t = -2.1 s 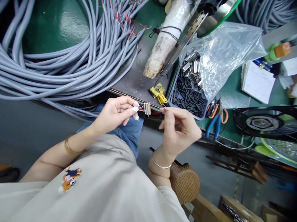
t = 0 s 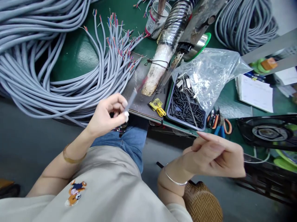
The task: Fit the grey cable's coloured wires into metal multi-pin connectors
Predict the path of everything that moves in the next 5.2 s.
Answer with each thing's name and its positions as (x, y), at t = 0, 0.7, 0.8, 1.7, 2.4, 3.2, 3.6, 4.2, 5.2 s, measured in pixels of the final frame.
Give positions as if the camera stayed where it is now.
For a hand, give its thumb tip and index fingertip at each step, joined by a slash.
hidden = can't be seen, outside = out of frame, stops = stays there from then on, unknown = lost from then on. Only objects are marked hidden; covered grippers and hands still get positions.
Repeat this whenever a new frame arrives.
grey cable with exposed coloured wires: (132, 98) (147, 119) (141, 118) (162, 129) (144, 115) (146, 117) (146, 117) (145, 116) (147, 121)
thin silver solder wire: (191, 110) (167, 96) (169, 94) (171, 104) (161, 100) stops
left hand: (129, 113)/(124, 109) (150, 120)/(146, 121) (148, 119)/(145, 116) (159, 130)/(157, 132) (148, 118)/(142, 121) (153, 124)/(144, 121) (151, 123)/(146, 121) (148, 118)/(141, 123) (151, 128)/(147, 126)
right hand: (213, 142)/(201, 130) (171, 120)/(166, 119) (169, 120)/(164, 119) (197, 122)/(185, 122) (151, 116)/(149, 117) (151, 117)/(150, 120) (151, 119)/(150, 121) (148, 118)/(145, 118) (151, 121)/(148, 121)

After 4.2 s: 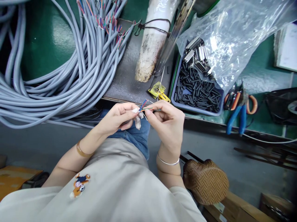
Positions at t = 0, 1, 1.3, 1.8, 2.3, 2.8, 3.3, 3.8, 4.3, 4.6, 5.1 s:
grey cable with exposed coloured wires: (140, 110) (144, 116) (144, 116) (142, 115) (126, 133) (126, 133) (143, 112) (144, 115) stops
thin silver solder wire: (161, 83) (162, 84) (162, 83) (160, 84) (163, 94) (162, 93) (158, 90) stops
left hand: (145, 112)/(138, 117) (150, 124)/(145, 120) (150, 123)/(145, 121) (148, 119)/(143, 119) (126, 140)/(130, 135) (128, 138)/(125, 132) (150, 117)/(142, 115) (149, 120)/(144, 119) stops
right hand: (146, 110)/(143, 111) (150, 113)/(147, 114) (150, 113)/(147, 115) (147, 112)/(146, 113) (134, 140)/(130, 144) (132, 142)/(128, 148) (149, 114)/(148, 115) (150, 113)/(150, 115) stops

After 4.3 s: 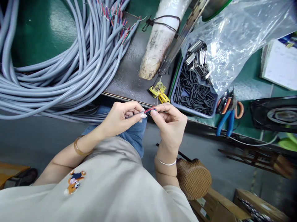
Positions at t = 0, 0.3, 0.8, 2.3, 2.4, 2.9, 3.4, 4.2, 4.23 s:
thin silver solder wire: (159, 89) (159, 89) (159, 90) (160, 89) (160, 90) (162, 88) (161, 87) (164, 86) (164, 86)

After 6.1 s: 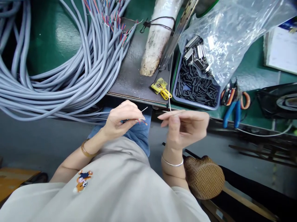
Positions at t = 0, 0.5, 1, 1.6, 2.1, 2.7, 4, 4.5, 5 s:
grey cable with exposed coloured wires: (139, 120) (131, 127) (163, 151) (137, 100) (140, 104) (146, 100) (149, 89) (150, 88) (150, 86)
metal multi-pin connector: hidden hidden hidden (197, 61) (223, 58) (181, 92) (159, 88) (159, 87) (159, 85)
thin silver solder wire: (169, 88) (171, 85) hidden hidden (210, 59) (185, 67) (171, 73) stops
left hand: (142, 121)/(144, 124) (133, 127)/(137, 129) (166, 148)/(169, 158) (145, 102)/(139, 104) (148, 104)/(141, 108) (152, 103)/(145, 105) (155, 90)/(151, 94) (155, 90)/(151, 94) (158, 87)/(150, 92)
right hand: (170, 115)/(175, 116) (173, 115)/(174, 116) (214, 86)/(213, 90) (198, 67)/(199, 68) (219, 66)/(229, 67) (192, 94)/(198, 99) (160, 95)/(163, 98) (160, 95)/(163, 98) (160, 92)/(162, 95)

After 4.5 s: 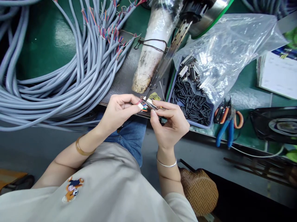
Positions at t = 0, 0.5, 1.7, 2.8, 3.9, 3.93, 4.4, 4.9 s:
metal multi-pin connector: (150, 104) (150, 102) (148, 102) (147, 102) (146, 103) (146, 103) (144, 107) (147, 102)
thin silver solder wire: (162, 91) (162, 91) (161, 91) (161, 92) (161, 92) (162, 92) (170, 93) (161, 92)
left hand: (145, 107)/(141, 111) (148, 106)/(139, 109) (145, 107)/(139, 110) (142, 108)/(139, 111) (143, 109)/(138, 110) (143, 109)/(138, 111) (140, 113)/(137, 115) (144, 107)/(139, 109)
right hand: (151, 111)/(153, 115) (151, 109)/(152, 113) (149, 109)/(150, 113) (148, 110)/(149, 116) (148, 111)/(148, 115) (148, 111)/(149, 115) (172, 121)/(181, 116) (150, 111)/(151, 114)

